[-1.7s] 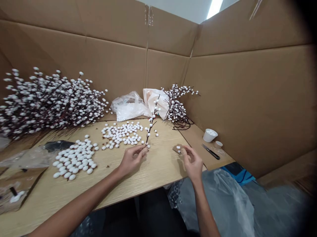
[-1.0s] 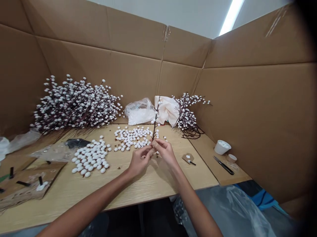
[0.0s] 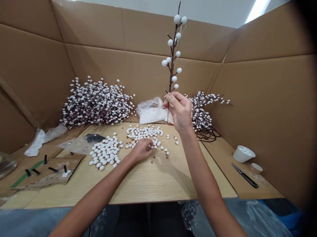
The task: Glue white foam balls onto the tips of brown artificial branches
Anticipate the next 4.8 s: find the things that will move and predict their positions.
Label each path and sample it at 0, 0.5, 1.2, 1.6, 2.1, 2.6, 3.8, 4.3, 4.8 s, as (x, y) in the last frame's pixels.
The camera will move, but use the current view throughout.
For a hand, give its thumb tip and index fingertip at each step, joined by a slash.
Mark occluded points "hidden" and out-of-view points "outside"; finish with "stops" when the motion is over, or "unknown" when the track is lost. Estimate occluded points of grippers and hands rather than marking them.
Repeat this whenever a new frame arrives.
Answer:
brown branch with white foam balls: (172, 63) (179, 60) (205, 28) (180, 35) (166, 49) (165, 56) (158, 61) (186, 42) (180, 54)
white foam ball: hidden hidden (165, 98) (172, 95) (171, 94) (172, 94) (172, 96) (177, 88) (181, 85)
left hand: (153, 149)/(153, 148) (155, 143)/(155, 138) (168, 94)/(164, 91) (172, 92)/(170, 91) (169, 94)/(171, 89) (172, 93)/(172, 90) (173, 97)/(171, 93) (167, 109)/(168, 106) (182, 116)/(182, 112)
right hand: (166, 96)/(166, 98) (174, 92)/(172, 96) (192, 88)/(189, 93) (186, 90)/(181, 92) (179, 95)/(183, 103) (176, 98)/(181, 104) (173, 99)/(167, 97) (181, 92)/(176, 93) (190, 92)/(182, 86)

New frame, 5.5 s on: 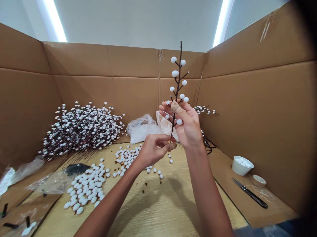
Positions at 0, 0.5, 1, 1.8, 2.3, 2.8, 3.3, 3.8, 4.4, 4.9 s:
brown branch with white foam balls: (177, 91) (178, 94) (171, 99) (158, 94) (150, 100) (150, 102) (151, 105) (152, 105) (151, 107) (149, 107)
white foam ball: hidden hidden hidden (144, 112) (145, 113) (146, 115) (148, 115) (151, 118) (151, 117) hidden
left hand: (176, 146)/(177, 144) (166, 160)/(168, 149) (153, 172)/(153, 173) (143, 114)/(142, 107) (140, 111)/(141, 107) (142, 113)/(142, 110) (144, 113)/(144, 113) (148, 117)/(146, 114) (151, 116)/(148, 114) (149, 117)/(146, 113)
right hand: (172, 104)/(171, 103) (174, 103)/(169, 105) (167, 108)/(164, 106) (159, 115)/(155, 110) (153, 119)/(152, 117) (154, 120)/(150, 118) (154, 119)/(152, 123) (156, 120)/(155, 125) (154, 121)/(155, 125) (150, 120)/(149, 121)

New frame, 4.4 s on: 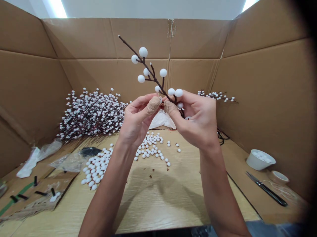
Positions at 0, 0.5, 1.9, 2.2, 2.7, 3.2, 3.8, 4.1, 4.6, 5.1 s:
brown branch with white foam balls: (160, 87) (158, 87) (189, 98) (186, 101) (196, 96) (196, 97) (188, 106) (192, 104) (181, 111) (176, 116)
white foam ball: hidden hidden hidden hidden hidden (163, 153) (158, 92) (158, 94) (153, 93) (155, 95)
left hand: (160, 99)/(157, 97) (157, 100)/(155, 96) (183, 143)/(183, 146) (185, 141)/(186, 141) (160, 155)/(163, 155) (168, 156)/(171, 153) (156, 88)/(151, 88) (152, 93)/(153, 87) (148, 92)/(147, 89) (151, 93)/(152, 90)
right hand: (164, 105)/(165, 111) (159, 104)/(158, 106) (196, 83)/(189, 86) (189, 86)/(185, 90) (196, 84)/(186, 94) (193, 84)/(182, 93) (183, 93)/(180, 98) (185, 93)/(184, 97) (175, 94)/(171, 99) (167, 103)/(169, 110)

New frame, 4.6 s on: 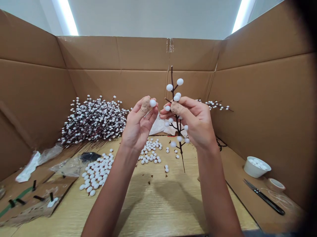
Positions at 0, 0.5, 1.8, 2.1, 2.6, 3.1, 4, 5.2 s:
brown branch with white foam balls: (176, 118) (172, 122) (171, 125) (171, 126) (172, 125) (166, 124) (139, 132) (137, 155)
white foam ball: (153, 103) (155, 104) (156, 109) (157, 109) (160, 110) (154, 107) (130, 115) hidden
left hand: (149, 101)/(148, 99) (151, 102)/(152, 100) (153, 102)/(155, 104) (156, 103)/(155, 105) (158, 105)/(157, 106) (151, 105)/(153, 101) (136, 100)/(140, 101) (155, 116)/(159, 117)
right hand: (171, 104)/(168, 108) (164, 111)/(166, 117) (162, 113)/(165, 118) (163, 113)/(165, 118) (163, 112)/(164, 117) (159, 113)/(160, 116) (134, 129)/(133, 128) (164, 135)/(162, 124)

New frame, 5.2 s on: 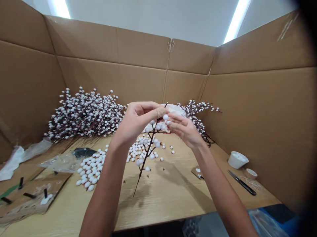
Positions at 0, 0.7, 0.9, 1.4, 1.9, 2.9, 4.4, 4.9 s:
brown branch with white foam balls: (150, 145) (145, 143) (147, 143) (145, 145) (145, 147) (142, 139) hidden (14, 114)
white foam ball: (168, 123) (175, 104) (175, 104) (170, 107) (168, 108) (155, 98) hidden hidden
left hand: (168, 110)/(171, 111) (169, 114)/(170, 115) (169, 115)/(171, 116) (167, 115)/(169, 117) (168, 114)/(172, 115) (156, 104)/(158, 105) unknown
right hand: (168, 129)/(165, 119) (179, 105)/(172, 102) (179, 106)/(173, 102) (173, 108)/(170, 105) (171, 109)/(170, 107) (167, 122)/(158, 111) unknown

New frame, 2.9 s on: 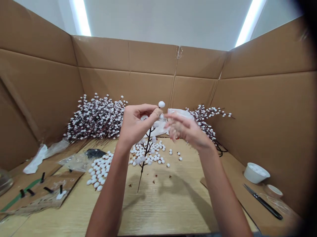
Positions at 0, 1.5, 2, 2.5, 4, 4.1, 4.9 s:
brown branch with white foam balls: (148, 145) hidden (45, 118) hidden hidden hidden hidden
sparse brown branch with a few white balls: hidden hidden hidden hidden (218, 112) (215, 113) (194, 121)

